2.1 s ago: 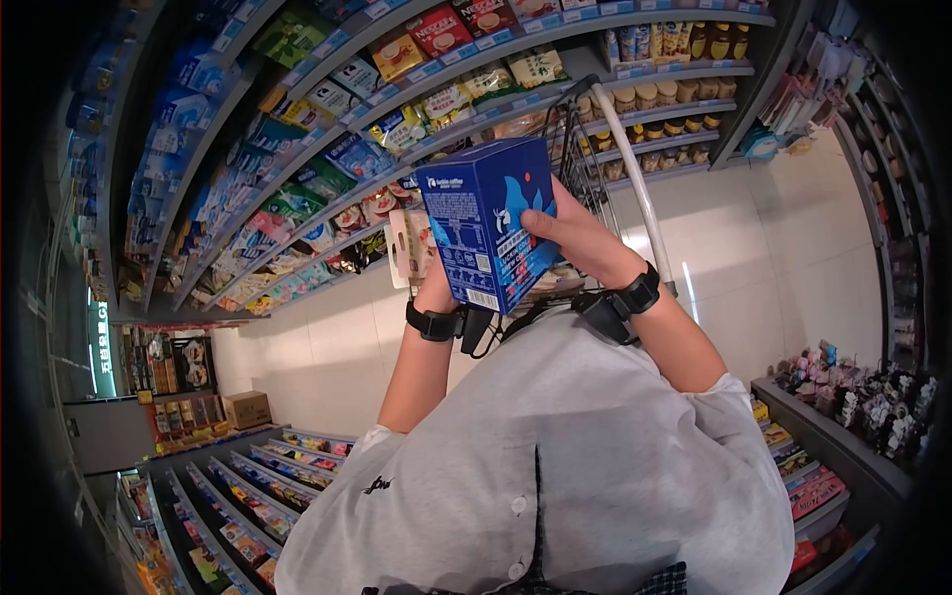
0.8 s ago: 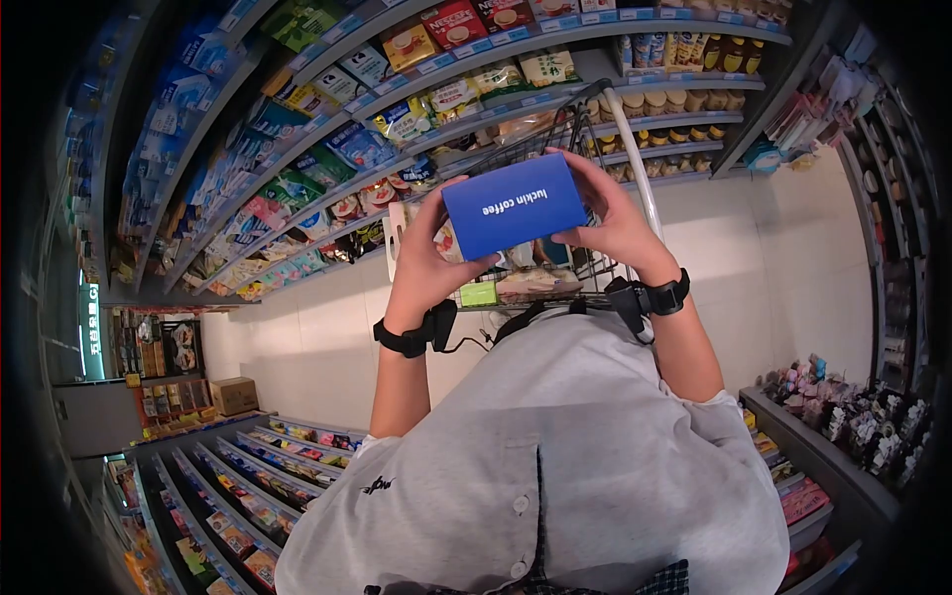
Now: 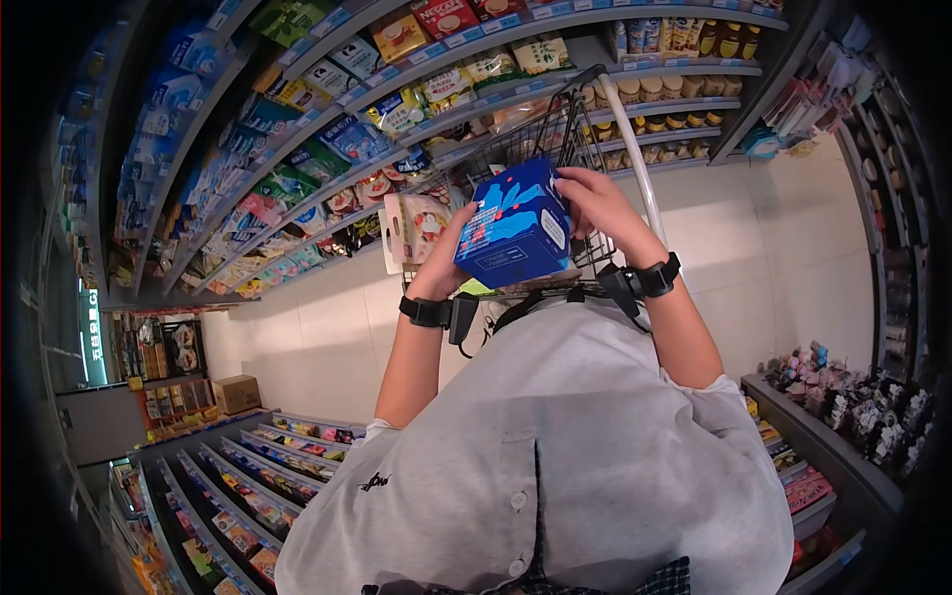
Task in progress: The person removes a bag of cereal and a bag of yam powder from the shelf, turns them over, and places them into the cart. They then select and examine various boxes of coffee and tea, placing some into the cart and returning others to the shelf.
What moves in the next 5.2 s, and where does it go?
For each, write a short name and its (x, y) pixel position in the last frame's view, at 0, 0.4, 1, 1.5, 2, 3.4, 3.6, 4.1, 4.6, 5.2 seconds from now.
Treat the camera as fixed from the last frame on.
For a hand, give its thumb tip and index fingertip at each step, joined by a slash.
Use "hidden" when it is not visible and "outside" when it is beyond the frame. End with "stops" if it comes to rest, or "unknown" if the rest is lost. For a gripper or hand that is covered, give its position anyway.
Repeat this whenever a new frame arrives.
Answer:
blue Luckin coffee box: (513, 223) (479, 198) (443, 228) (385, 228) (414, 224) (463, 288) stops
left hand: (471, 202)/(498, 213) (453, 198)/(503, 201) (426, 234)/(461, 223) (373, 253)/(373, 198) (401, 238)/(396, 207) (447, 296)/(445, 270) (441, 284)/(443, 273) (342, 162)/(351, 148) outside outside
right hand: (558, 180)/(552, 185) (553, 177)/(542, 158) (472, 214)/(473, 173) (399, 246)/(390, 202) (430, 241)/(422, 202) (472, 289)/(471, 270) (486, 275)/(487, 267) (547, 54)/(547, 52) outside outside

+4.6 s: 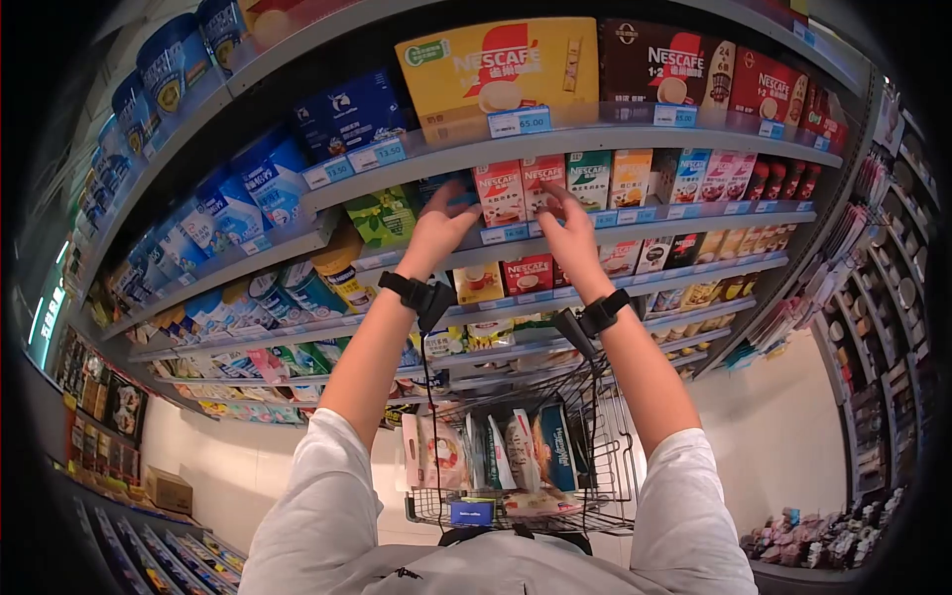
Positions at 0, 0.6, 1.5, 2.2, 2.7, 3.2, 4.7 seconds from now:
pink Nescafe box with coral top: (500, 193) (497, 194) (501, 191) (476, 202) (492, 206) (435, 264) (621, 497)
pink Nescafe box with white top: (544, 186) (540, 186) (543, 179) (548, 187) (545, 198) (527, 259) (690, 483)
left hand: (476, 207)/(460, 186) (498, 193)/(478, 175) (495, 218)/(477, 179) (473, 229)/(455, 189) (490, 232)/(476, 190) (439, 290)/(422, 226) (625, 539)/(597, 471)
right hand: (540, 216)/(540, 187) (555, 198)/(561, 174) (534, 203)/(540, 168) (555, 216)/(555, 186) (567, 224)/(574, 184) (545, 290)/(537, 232) (701, 527)/(712, 463)

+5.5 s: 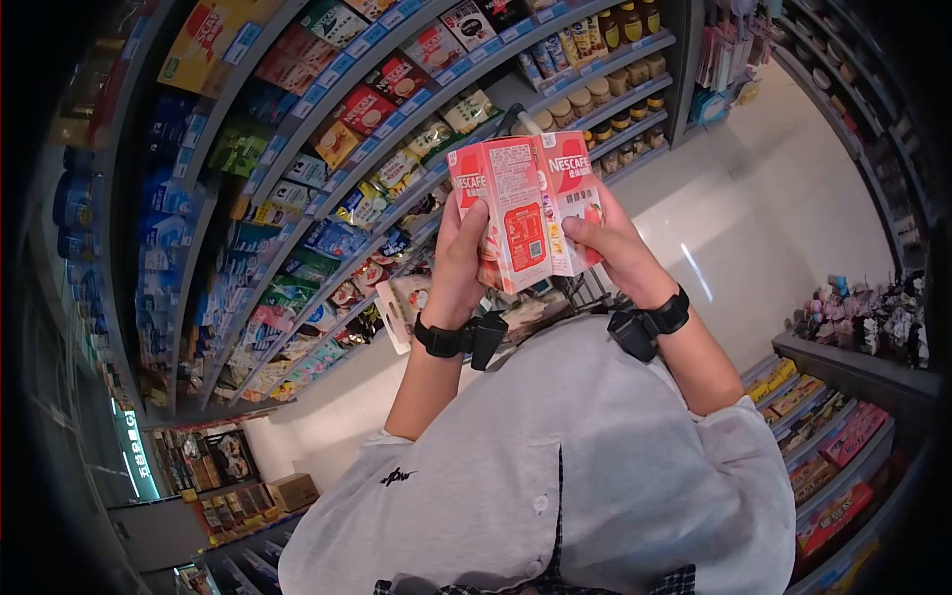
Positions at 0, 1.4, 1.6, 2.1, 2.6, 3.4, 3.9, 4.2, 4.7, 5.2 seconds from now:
pink Nescafe box with coral top: (503, 211) (466, 224) (454, 234) (438, 242) (421, 249) (441, 279) (431, 274) (431, 279) (427, 290) (443, 300)
pink Nescafe box with white top: (571, 201) (508, 203) (505, 211) (507, 209) (508, 216) (496, 231) (488, 231) (487, 233) (486, 238) (472, 260)
left hand: (473, 200)/(482, 176) (442, 223)/(455, 206) (446, 230)/(442, 208) (403, 242)/(431, 226) (380, 253)/(428, 221) (414, 291)/(425, 256) (401, 284)/(423, 268) (398, 290)/(427, 267) (399, 294)/(428, 267) (418, 295)/(433, 277)
right hand: (564, 219)/(563, 173) (524, 212)/(521, 187) (516, 220)/(515, 188) (530, 199)/(504, 203) (535, 190)/(505, 197) (518, 246)/(500, 221) (515, 225)/(492, 229) (521, 225)/(489, 233) (520, 221)/(485, 237) (494, 267)/(480, 239)

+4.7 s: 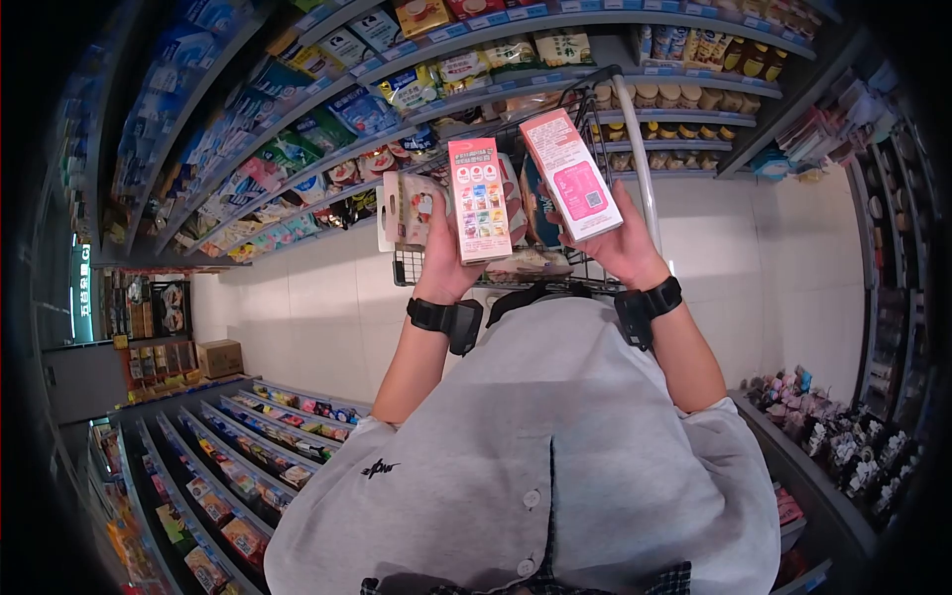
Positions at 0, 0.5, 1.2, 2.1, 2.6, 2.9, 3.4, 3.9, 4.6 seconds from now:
pink Nescafe box with coral top: (479, 201) (493, 219) (480, 211) (376, 223) (369, 215) (361, 214) (356, 219) (350, 214) (420, 245)
pink Nescafe box with white top: (570, 176) (551, 192) (555, 199) (447, 210) (422, 228) (420, 203) (399, 215) (399, 214) (451, 242)
left hand: (446, 192)/(490, 177) (472, 202)/(489, 190) (445, 191)/(485, 189) (364, 212)/(392, 210) (354, 197)/(378, 195) (331, 202)/(372, 195) (333, 206)/(370, 206) (359, 237)/(357, 202) (423, 254)/(419, 233)
right hand: (616, 178)/(566, 175) (582, 211)/(561, 174) (576, 189)/(549, 188) (473, 186)/(428, 211) (437, 211)/(422, 220) (434, 193)/(412, 196) (401, 211)/(411, 197) (392, 239)/(399, 199) (454, 248)/(455, 225)

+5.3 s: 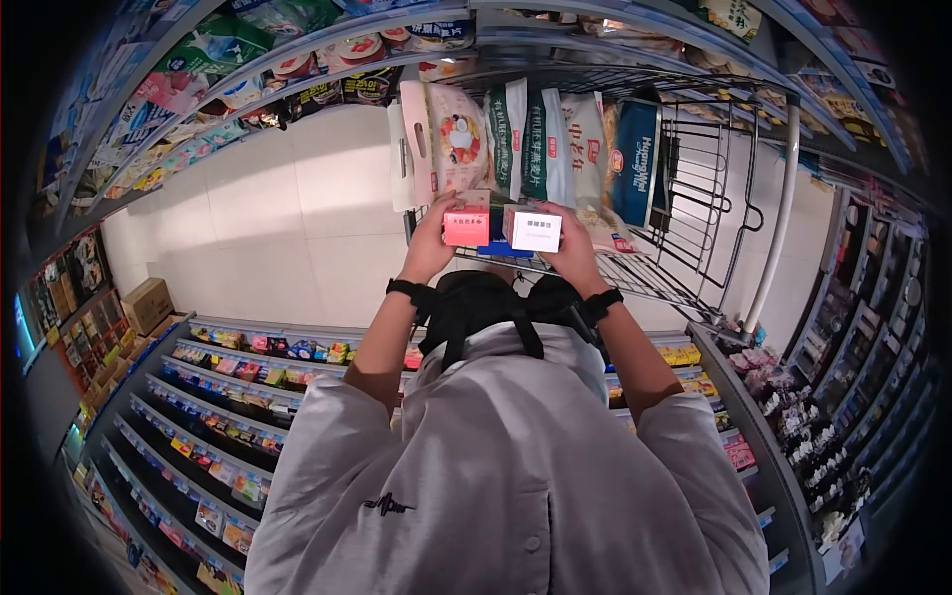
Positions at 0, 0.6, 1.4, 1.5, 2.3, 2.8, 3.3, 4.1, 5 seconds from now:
pink Nescafe box with coral top: (466, 226) (413, 251) (440, 247) (440, 245) (438, 227) stops
pink Nescafe box with white top: (534, 229) (455, 245) (453, 248) (454, 250) (462, 245) (465, 238) (450, 231) (465, 233) (472, 230)
left hand: (462, 231)/(460, 201) (406, 265)/(396, 235) (433, 235)/(432, 232) (435, 233)/(434, 232) (453, 255)/(448, 237) (454, 241)/(453, 220) (436, 227)/(439, 212) (451, 236)/(455, 220) (461, 213)/(456, 207)
right hand: (539, 242)/(545, 208) (471, 262)/(468, 222) (476, 260)/(469, 232) (479, 259)/(470, 232) (462, 249)/(466, 234) (472, 238)/(470, 217) (458, 228)/(459, 216) (472, 229)/(473, 218) (473, 233)/(477, 216)

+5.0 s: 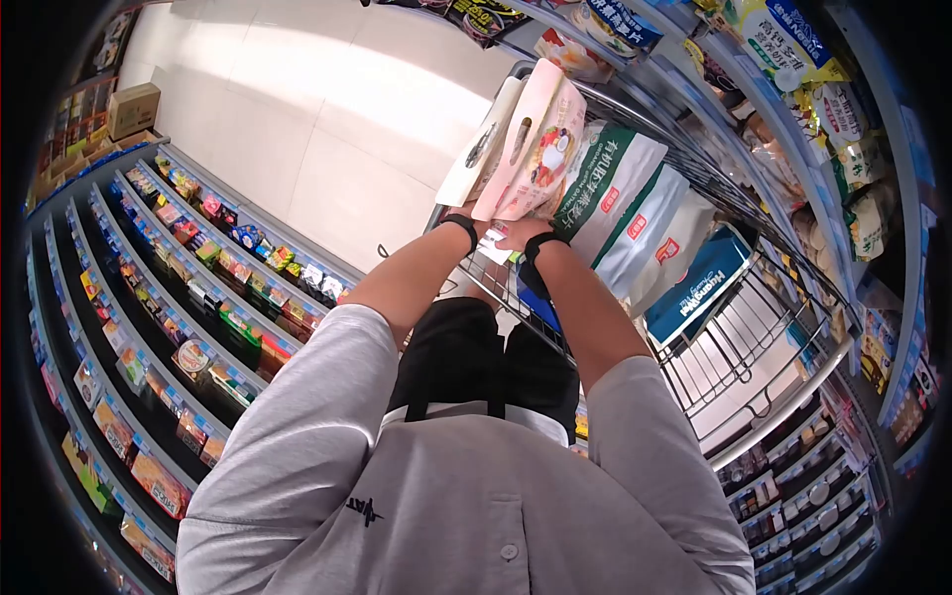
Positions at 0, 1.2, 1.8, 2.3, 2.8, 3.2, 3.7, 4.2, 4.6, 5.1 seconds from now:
blue Luckin coffee box: (537, 302) (551, 325) (563, 327) (563, 327) (563, 327) (563, 327) hidden hidden hidden hidden
green Nescafe box: hidden hidden hidden hidden hidden hidden (797, 514) outside outside outside
orange Nescafe box with white top: hidden hidden hidden hidden hidden hidden (803, 523) outside outside outside
left hand: (495, 214)/(492, 202) (509, 323)/(505, 297) unknown
right hand: (495, 242)/(508, 225) (580, 323)/(575, 301) unknown

